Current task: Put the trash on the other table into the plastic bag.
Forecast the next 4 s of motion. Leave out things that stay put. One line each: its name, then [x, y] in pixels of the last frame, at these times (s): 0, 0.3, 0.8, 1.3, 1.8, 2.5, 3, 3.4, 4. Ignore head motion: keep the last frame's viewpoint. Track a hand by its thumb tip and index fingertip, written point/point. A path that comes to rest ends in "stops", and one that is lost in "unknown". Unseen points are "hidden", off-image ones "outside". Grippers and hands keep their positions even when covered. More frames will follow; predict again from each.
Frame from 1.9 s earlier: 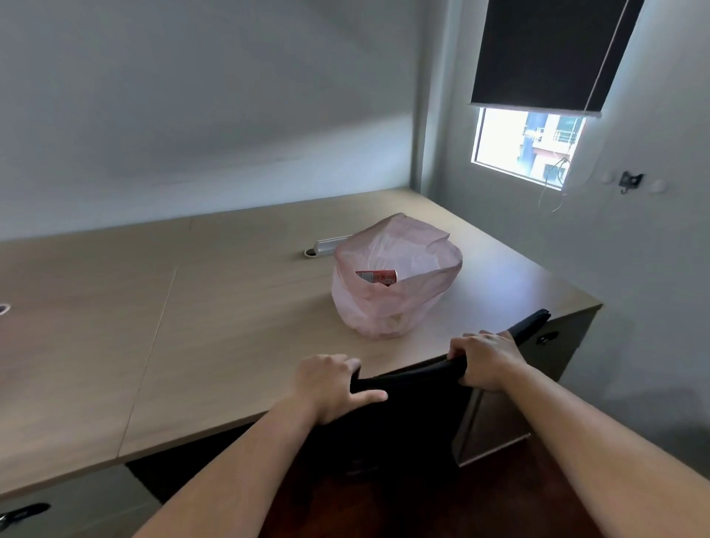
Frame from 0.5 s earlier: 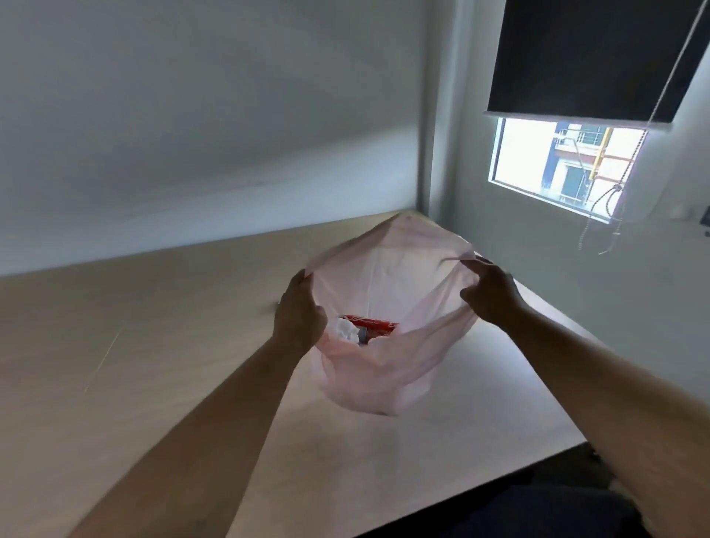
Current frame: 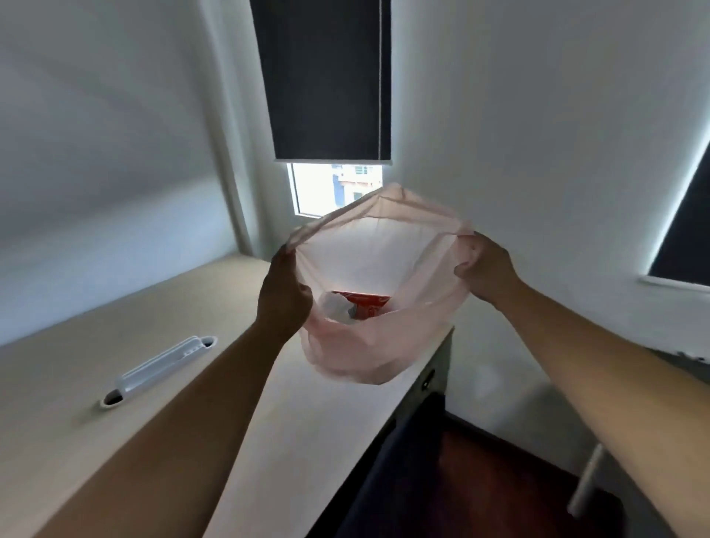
pink plastic bag: [379, 288] [565, 277] outside outside outside stops
left hand: [294, 285]/[293, 239] [461, 252]/[460, 206] [679, 285]/[683, 242] outside outside outside outside outside outside
right hand: [456, 267]/[455, 236] [705, 261]/[706, 227] outside outside outside outside outside outside outside

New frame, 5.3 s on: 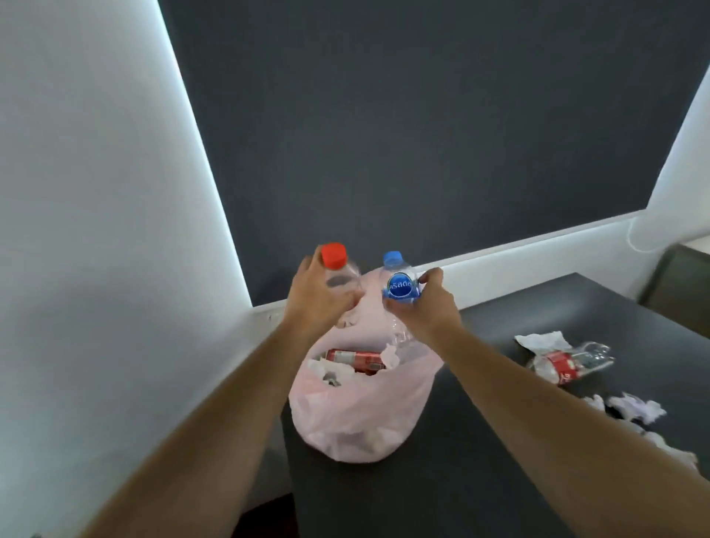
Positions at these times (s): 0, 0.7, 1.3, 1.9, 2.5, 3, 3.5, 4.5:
pink plastic bag: [362, 383] [362, 367] [361, 359] [361, 359] [361, 359] [361, 359] [361, 359] [379, 339]
red-capped cola bottle: [343, 284] [352, 369] stops
blue-capped water bottle: [401, 294] [374, 368] [374, 368] [374, 368] [374, 368] [374, 368] hidden hidden
red-capped cola bottle: [569, 364] [569, 364] [569, 364] [569, 364] [558, 345] [461, 268] [372, 344] hidden
long twisted white tissue: [481, 367] [481, 367] [481, 367] [492, 367] [496, 410] [379, 289] hidden hidden
left hand: [366, 292]/[341, 260] [369, 387]/[378, 377] [469, 315]/[480, 309] [504, 387]/[513, 375] [481, 400]/[483, 404] [372, 289]/[385, 288] [347, 357]/[342, 342] [317, 334]/[305, 300]
right hand: [382, 298]/[416, 281] [431, 353]/[423, 335] [507, 332]/[505, 322] [519, 388]/[527, 376] [560, 364]/[563, 358] [494, 256]/[504, 239] [381, 353]/[380, 328] [464, 299]/[456, 274]

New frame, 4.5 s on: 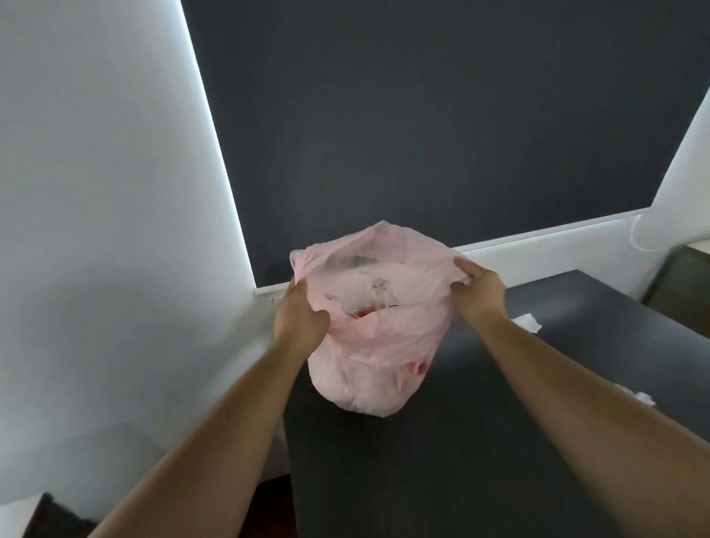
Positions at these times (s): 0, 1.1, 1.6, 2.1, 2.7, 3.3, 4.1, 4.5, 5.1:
pink plastic bag: [377, 319] outside outside outside [679, 274] [579, 387] stops
flat white tissue: [527, 323] [527, 323] [527, 323] [527, 323] [527, 323] [527, 323] [527, 323] [507, 331] [545, 254]
twisted white tissue: [599, 410] [599, 410] [599, 410] [599, 410] [599, 410] [599, 410] [599, 410] [594, 415] [622, 288]
left hand: [318, 312]/[307, 280] outside outside outside [660, 262]/[618, 234] [613, 460]/[559, 434] [624, 387]/[581, 361] [578, 410]/[574, 409] [613, 290]/[606, 277]

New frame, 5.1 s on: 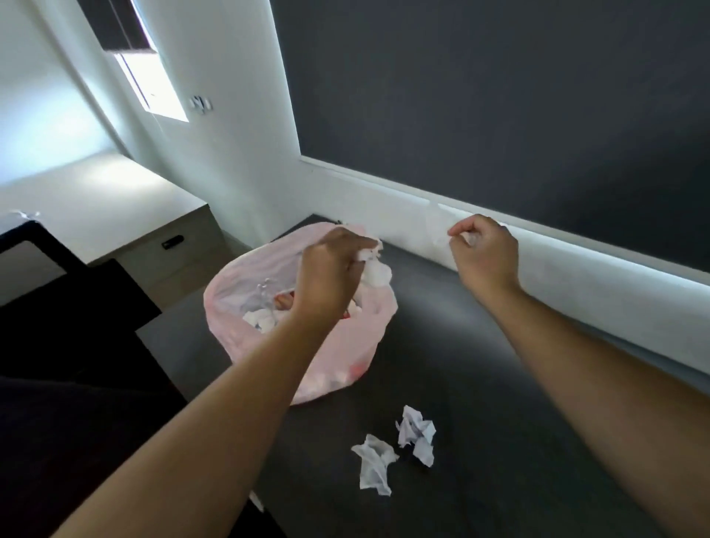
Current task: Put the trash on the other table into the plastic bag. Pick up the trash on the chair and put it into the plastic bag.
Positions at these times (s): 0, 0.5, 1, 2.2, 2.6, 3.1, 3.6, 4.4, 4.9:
pink plastic bag: [300, 313] [300, 313] [300, 313] [300, 313] [304, 317] [366, 308] [408, 352] stops
black mesh office chair: [72, 449] [72, 449] [72, 449] [72, 449] [72, 449] [72, 449] [72, 449] [149, 510] outside
red-capped cola bottle: [321, 299] [321, 299] [321, 299] [321, 299] [321, 299] [369, 307] [437, 368] hidden hidden
flat white tissue: [446, 227] [335, 296] [335, 296] hidden hidden hidden hidden hidden hidden
crumpled white paper: [417, 434] [417, 434] [414, 430] [316, 301] hidden hidden hidden hidden hidden
left hand: [355, 256]/[371, 245] [306, 273]/[308, 244] [373, 490]/[390, 447] [269, 300]/[262, 276] [245, 324]/[232, 295] [291, 319]/[283, 274] [351, 367]/[343, 305] outside outside
right hand: [458, 238]/[447, 233] [368, 259]/[349, 257] [425, 435]/[396, 405] [341, 285]/[326, 258] [375, 304]/[371, 278] [447, 279]/[434, 244] [497, 351]/[492, 313] outside outside

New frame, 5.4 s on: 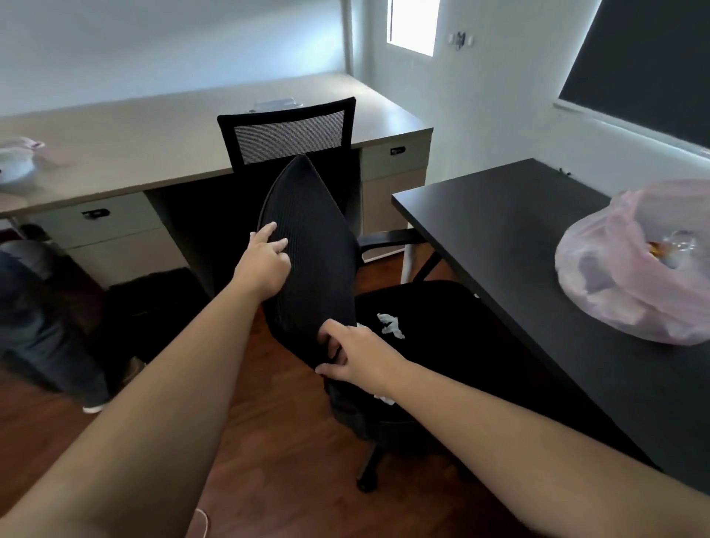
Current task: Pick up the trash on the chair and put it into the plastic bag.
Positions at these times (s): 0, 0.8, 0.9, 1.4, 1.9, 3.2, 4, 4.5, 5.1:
black mesh office chair: [313, 272] [302, 275] [302, 275] [302, 275] [302, 275] [302, 275] [302, 275] [302, 275] [296, 247]
small white tissue wads: [385, 398] [385, 398] [385, 398] [362, 379] [361, 358] [437, 217] [684, 233] hidden hidden
small crumpled white tissue: hidden [348, 328] [348, 328] [348, 328] [348, 328] [437, 218] [692, 230] hidden hidden
small crumpled white tissue: hidden hidden [393, 336] [375, 349] [389, 326] [477, 207] hidden hidden hidden
small twisted white tissue: [390, 325] [390, 325] [390, 325] [390, 325] [383, 318] [473, 207] hidden hidden hidden
left hand: [279, 253]/[284, 237] [393, 347]/[388, 325] [393, 361]/[387, 340] [387, 386]/[379, 374] [370, 356]/[373, 359] [425, 206]/[430, 207] [680, 238]/[693, 223] [561, 183]/[568, 175] [241, 230]/[272, 205]
right hand: [315, 371]/[321, 344] [456, 328]/[448, 333] [454, 330]/[446, 335] [387, 361]/[372, 352] [395, 334]/[393, 336] [478, 217]/[471, 213] outside [606, 199]/[601, 186] [268, 254]/[300, 236]

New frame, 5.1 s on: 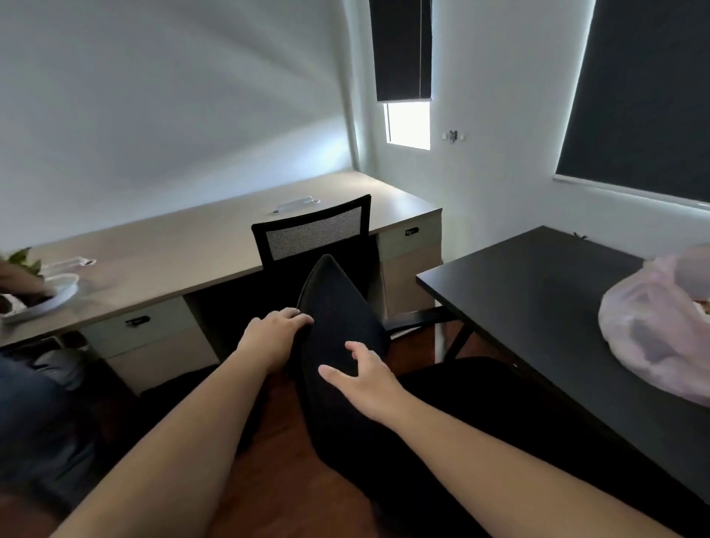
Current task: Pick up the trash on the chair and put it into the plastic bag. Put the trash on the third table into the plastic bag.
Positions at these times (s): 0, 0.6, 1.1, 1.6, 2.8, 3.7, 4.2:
pink plastic bag: [662, 324] [662, 324] [662, 324] [662, 324] [662, 324] outside outside
black mesh office chair: [338, 349] [363, 348] [462, 387] [524, 396] [470, 300] hidden hidden
left hand: [286, 339]/[313, 311] [323, 350]/[346, 317] [453, 353]/[456, 327] [528, 359]/[519, 330] [709, 308]/[692, 279] outside outside
right hand: [319, 367]/[343, 340] [331, 397]/[352, 362] [475, 398]/[476, 363] [579, 393]/[578, 378] outside outside unknown

